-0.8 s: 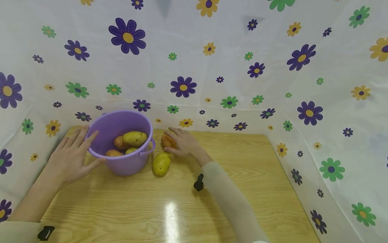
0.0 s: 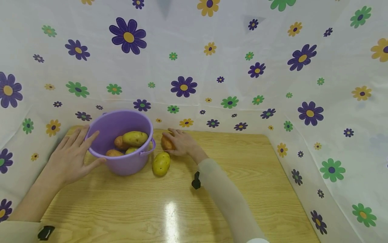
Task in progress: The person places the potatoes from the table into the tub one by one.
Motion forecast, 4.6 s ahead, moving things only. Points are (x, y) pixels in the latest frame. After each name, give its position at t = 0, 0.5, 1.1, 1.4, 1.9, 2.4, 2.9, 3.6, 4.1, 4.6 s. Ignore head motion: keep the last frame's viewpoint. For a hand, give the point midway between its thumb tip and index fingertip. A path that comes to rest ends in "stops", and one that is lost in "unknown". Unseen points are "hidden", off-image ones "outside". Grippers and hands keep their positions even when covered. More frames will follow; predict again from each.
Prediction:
orange-brown potato: (167, 142) (168, 143) (173, 143) (175, 142) (176, 142) (176, 142) (174, 140) (173, 135) (170, 132) (167, 128)
right hand: (166, 141) (167, 142) (171, 142) (174, 142) (175, 141) (175, 141) (173, 139) (171, 134) (168, 131) (164, 127)

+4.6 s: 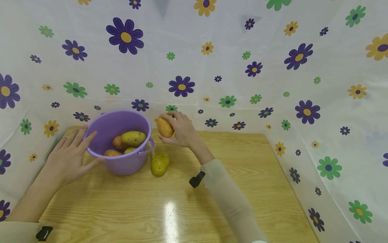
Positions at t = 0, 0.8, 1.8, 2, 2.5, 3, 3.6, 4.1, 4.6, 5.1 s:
orange-brown potato: (165, 128) (155, 123) (137, 129) (133, 131) (126, 130) (123, 134) (123, 136) (122, 150) stops
right hand: (162, 126) (152, 123) (134, 129) (130, 130) (124, 131) (120, 134) (120, 137) (118, 134) (126, 136) (135, 140)

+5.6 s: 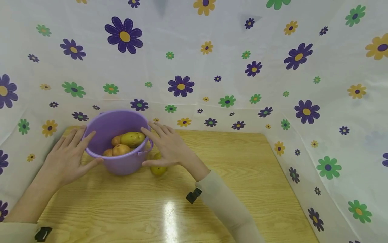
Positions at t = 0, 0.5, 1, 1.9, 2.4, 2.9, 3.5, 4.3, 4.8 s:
right hand: (146, 145) (151, 150) (156, 153) (157, 159) (156, 161) (156, 163) (158, 165) (162, 163) (163, 161)

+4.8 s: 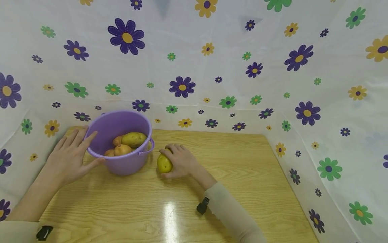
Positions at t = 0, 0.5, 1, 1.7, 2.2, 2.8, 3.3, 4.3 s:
yellow-green potato: (164, 163) (165, 157) (163, 151) (158, 141) (149, 135) (139, 131) (133, 131) (135, 142)
right hand: (163, 161) (164, 156) (162, 149) (156, 140) (148, 135) (138, 131) (131, 131) (139, 131)

